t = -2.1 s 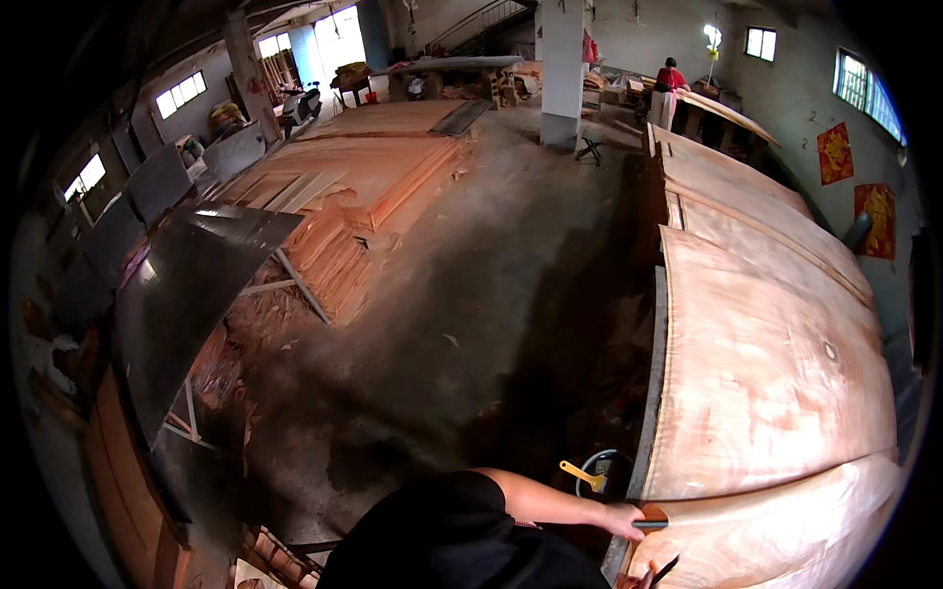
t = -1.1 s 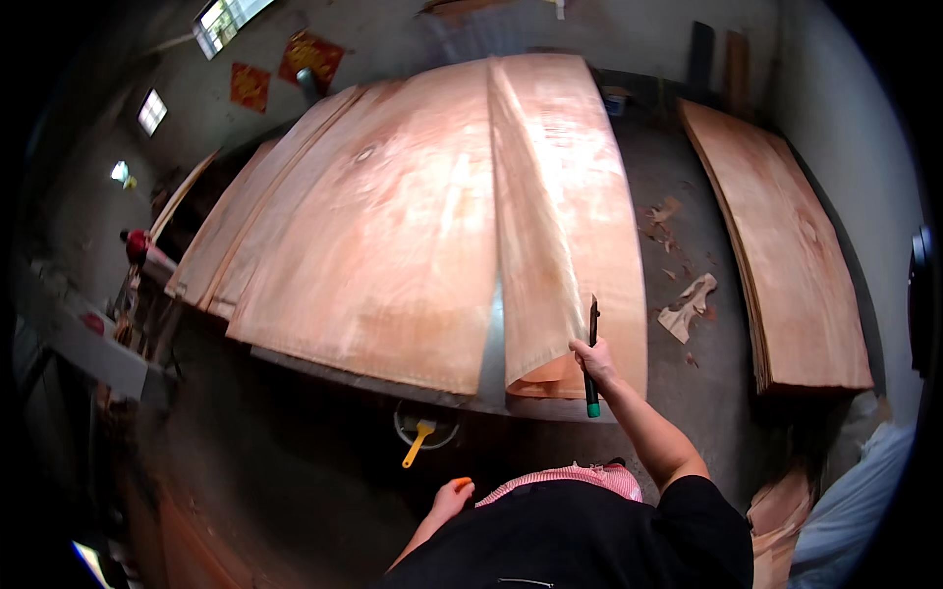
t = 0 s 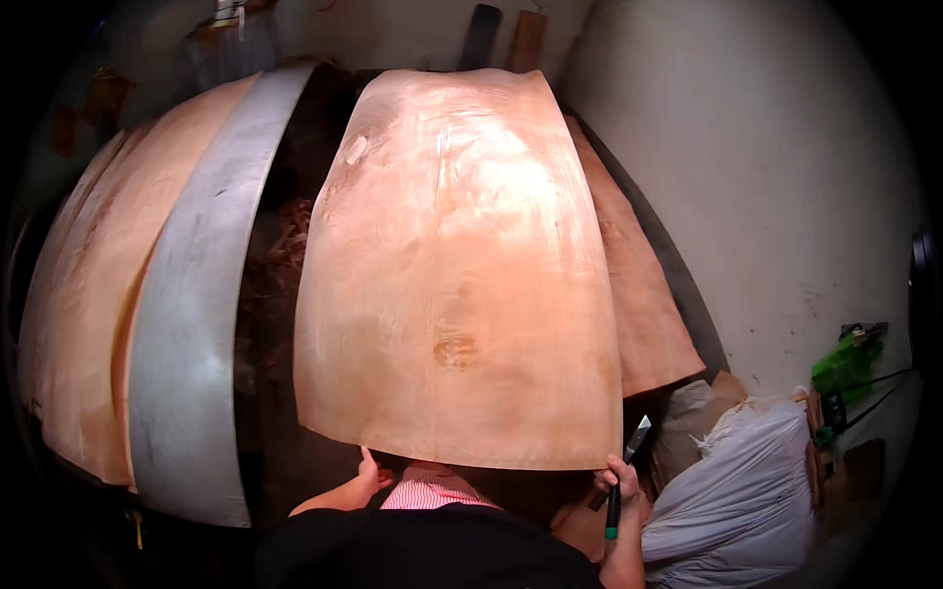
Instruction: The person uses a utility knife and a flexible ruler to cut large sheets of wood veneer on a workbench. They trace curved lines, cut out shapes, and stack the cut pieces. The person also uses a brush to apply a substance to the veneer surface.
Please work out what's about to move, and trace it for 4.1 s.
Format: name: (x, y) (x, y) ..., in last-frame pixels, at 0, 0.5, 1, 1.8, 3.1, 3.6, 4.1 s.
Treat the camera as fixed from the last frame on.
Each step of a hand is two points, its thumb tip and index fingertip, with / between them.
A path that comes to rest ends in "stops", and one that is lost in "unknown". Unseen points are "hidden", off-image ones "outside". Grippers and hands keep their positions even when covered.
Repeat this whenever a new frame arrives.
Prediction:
large veneer sheet with patched knot: (457, 250) (592, 264) (635, 263) (607, 244) (557, 307) (557, 311) (572, 278)
black utility knife: (637, 439) (715, 401) (732, 369) (706, 352) (686, 370) (686, 372) (689, 383)
long flexible black rod with green end: (613, 508) (707, 446) (733, 408) (712, 385) (691, 397) (690, 400) (691, 407)
left hand: (360, 443)/(380, 462) (440, 420)/(450, 413) (510, 410)/(513, 406) (517, 392)/(518, 395) (513, 428)/(515, 429) (511, 430)/(513, 429) (565, 425)/(556, 431)
right hand: (609, 461)/(606, 469) (703, 410)/(703, 418) (723, 379)/(724, 383) (699, 360)/(702, 365) (680, 377)/(688, 371) (680, 379)/(686, 375) (681, 386)/(688, 383)

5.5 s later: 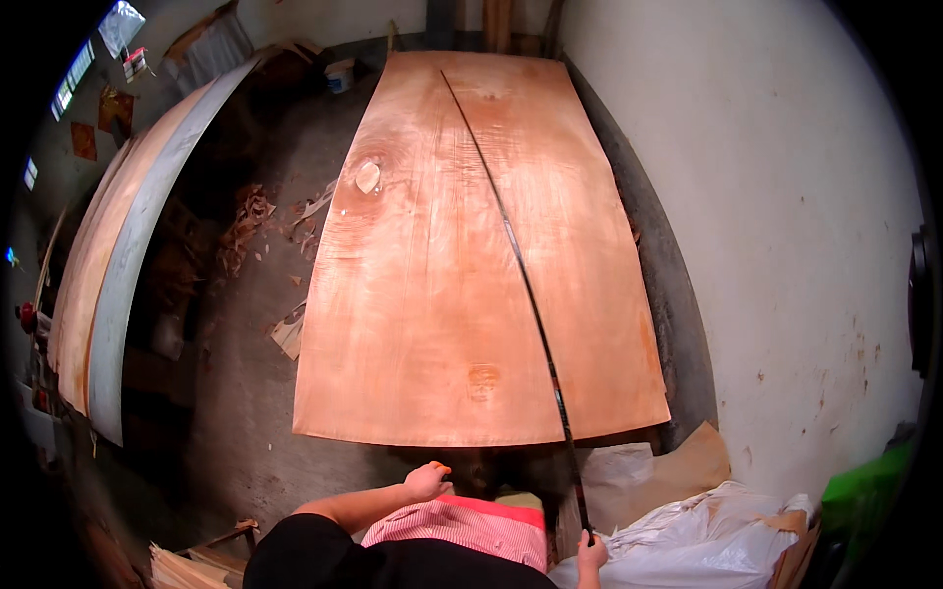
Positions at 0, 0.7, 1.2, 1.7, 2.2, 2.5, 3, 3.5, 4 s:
black utility knife: hidden hidden (442, 553) (429, 546) (417, 539) hidden hidden hidden (253, 443)
long flexible black rod with green end: (523, 272) (541, 305) (399, 320) (373, 320) (383, 338) (397, 358) (379, 340) (246, 328) (164, 298)
left hand: (451, 485)/(449, 471) (326, 496)/(322, 484) (276, 500)/(273, 490) (233, 486)/(230, 478) (251, 486)/(250, 478) (258, 480)/(257, 472) (277, 508)/(274, 498) (256, 507)/(254, 499) (219, 503)/(219, 500)
right hand: (585, 533)/(588, 542) (527, 524)/(527, 533) (434, 563)/(440, 569) (402, 532)/(413, 539) (411, 542)/(421, 549) (421, 553)/(436, 556) (418, 562)/(439, 559) (343, 528)/(360, 527) (241, 453)/(256, 458)

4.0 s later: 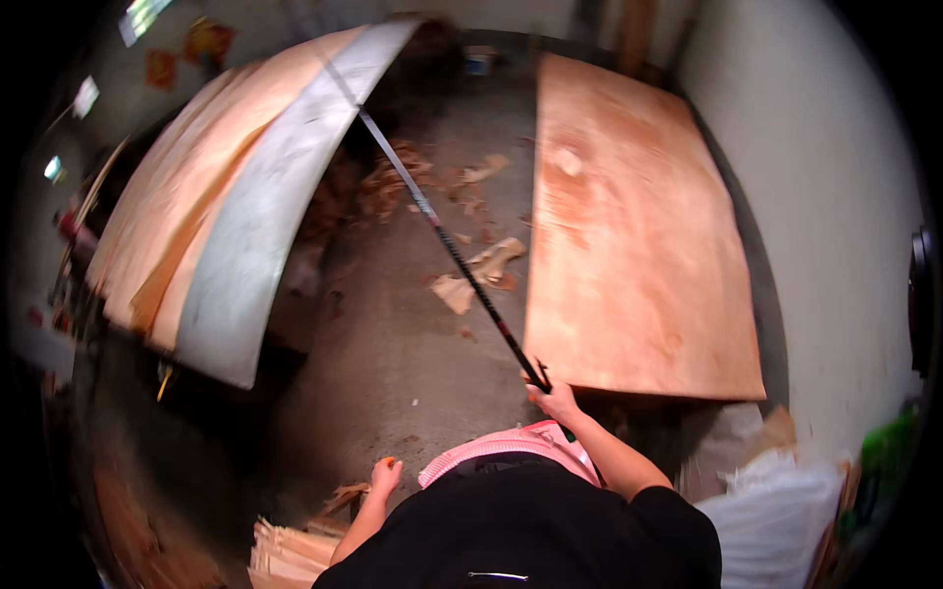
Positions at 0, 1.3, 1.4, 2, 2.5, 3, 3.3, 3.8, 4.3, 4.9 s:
large veneer sheet with knot hole: (214, 169) (214, 169) (214, 169) (180, 216) (175, 224) (173, 217) (180, 226) (196, 221) (209, 214) (209, 214)
black utility knife: (544, 375) (360, 201) (348, 196) (319, 204) (312, 205) (319, 191) (327, 189) (326, 173) (287, 184) (288, 226)
long flexible black rod with green end: (427, 209) (286, 131) (274, 125) (257, 133) (254, 138) (264, 129) (275, 130) (280, 124) (260, 130) (215, 182)
left hand: (400, 463)/(391, 460) (237, 318)/(237, 324) (220, 313)/(222, 318) (157, 321)/(147, 335) (133, 316)/(129, 310) (135, 302)/(132, 297) (179, 317)/(178, 309) (218, 363)/(221, 360) (226, 280)/(234, 283) (211, 300)/(207, 306)
right hand: (528, 387)/(534, 393) (354, 216)/(358, 221) (343, 210)/(347, 215) (315, 220)/(319, 225) (309, 221)/(312, 225) (315, 207)/(319, 213) (320, 199)/(322, 205) (316, 185)/(318, 192) (281, 181)/(279, 190) (283, 230)/(286, 237)

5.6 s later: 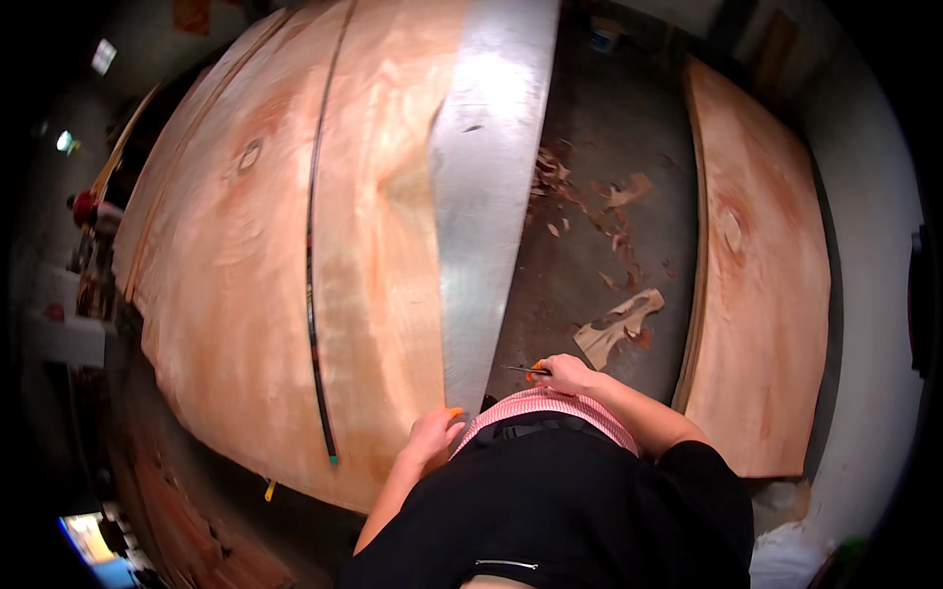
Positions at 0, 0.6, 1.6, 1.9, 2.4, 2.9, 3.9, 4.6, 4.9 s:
large veneer sheet with knot hole: (295, 250) (295, 250) (330, 161) (333, 140) (334, 126) (364, 111) (443, 110) (384, 118) (387, 118)
black utility knife: (530, 370) (610, 337) (568, 146) (502, 86) (472, 46) (524, 55) (655, 116) (497, 76) (487, 79)
long flexible black rod with green end: (311, 236) (311, 236) (311, 236) (311, 236) (311, 236) (311, 236) (311, 236) (446, 110) (423, 114)
left hand: (462, 425)/(459, 413) (507, 374)/(500, 362) (416, 158)/(429, 154) (414, 157)/(420, 157) (438, 180)/(438, 181) (484, 214)/(480, 217) (600, 233)/(608, 242) (444, 190)/(427, 189) (404, 199)/(390, 200)
right hand: (535, 378)/(535, 376) (613, 342)/(611, 339) (573, 150)/(569, 154) (489, 81)/(486, 94) (458, 46)/(462, 49) (510, 52)/(514, 56) (646, 115)/(643, 118) (502, 71)/(493, 73) (487, 75)/(466, 75)

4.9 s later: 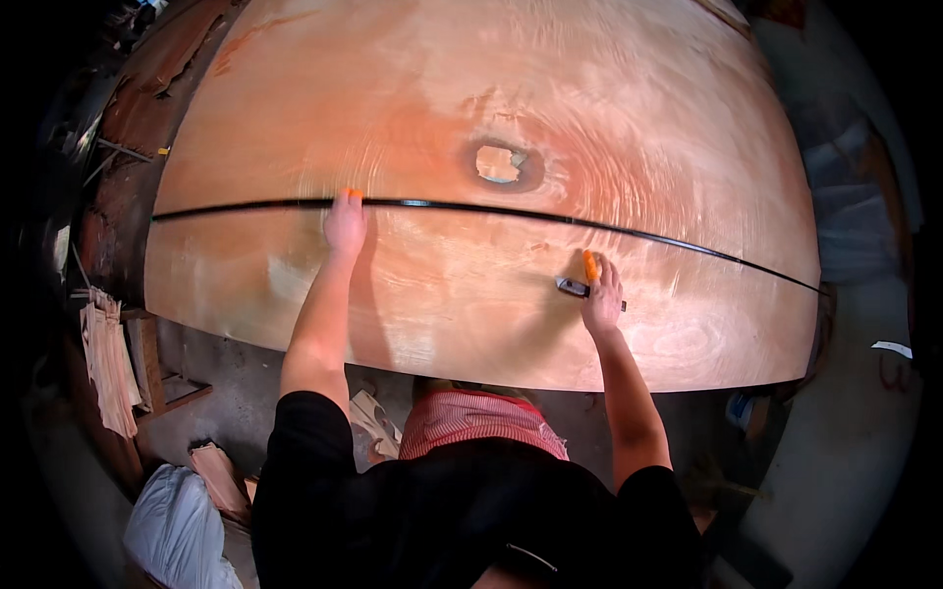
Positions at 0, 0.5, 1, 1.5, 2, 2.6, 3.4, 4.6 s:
large veneer sheet with knot hole: (486, 162) (444, 166) (459, 171) (481, 177) (461, 178) (451, 119) stops
black utility knife: (586, 293) (578, 300) (566, 375) (538, 310) (527, 338) (487, 374) hidden (194, 333)
long flexible black rod with green end: (494, 211) (461, 184) stops
left hand: (364, 214)/(358, 199) (376, 245)/(350, 214) (365, 334)/(343, 300) (394, 307)/(379, 269) (383, 319)/(375, 282) (344, 424)/(325, 398) (299, 470)/(295, 464) (181, 436)/(185, 435)
right hand: (595, 292)/(591, 262) (593, 308)/(594, 276) (578, 368)/(581, 344) (548, 305)/(548, 288) (539, 338)/(545, 312) (491, 385)/(501, 359) (433, 406)/(435, 399) (191, 334)/(194, 334)

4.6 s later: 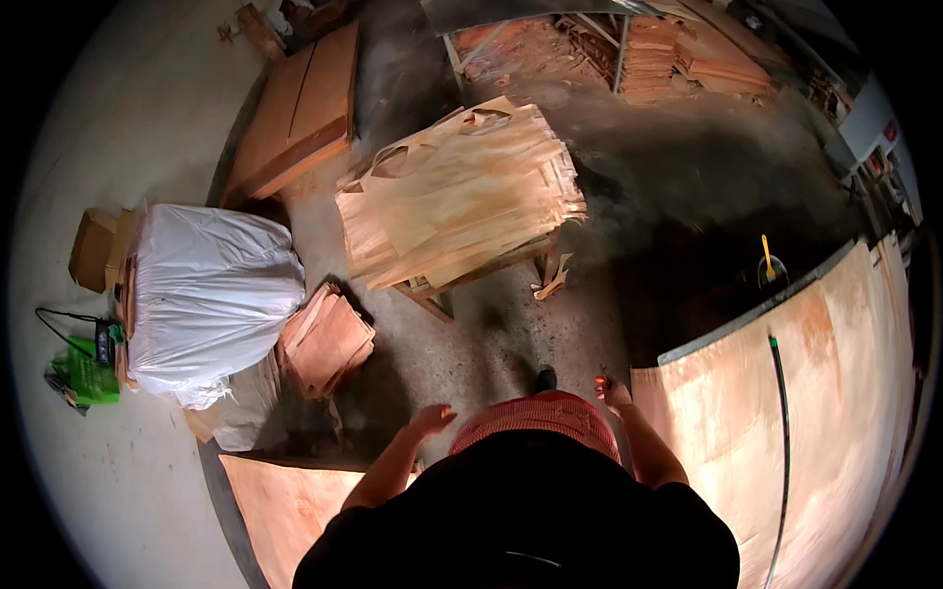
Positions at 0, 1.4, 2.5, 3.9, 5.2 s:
black utility knife: (604, 387) (568, 449) hidden outside outside
small veneer piece with two leaf-shaped cutouts: (449, 177) (460, 102) (805, 435) outside outside
left hand: (456, 415)/(449, 407) (430, 106)/(440, 107) (851, 404)/(848, 403) outside (736, 586)/(750, 574)
right hand: (602, 384)/(598, 382) (561, 449)/(559, 443) (504, 561)/(507, 558) outside outside

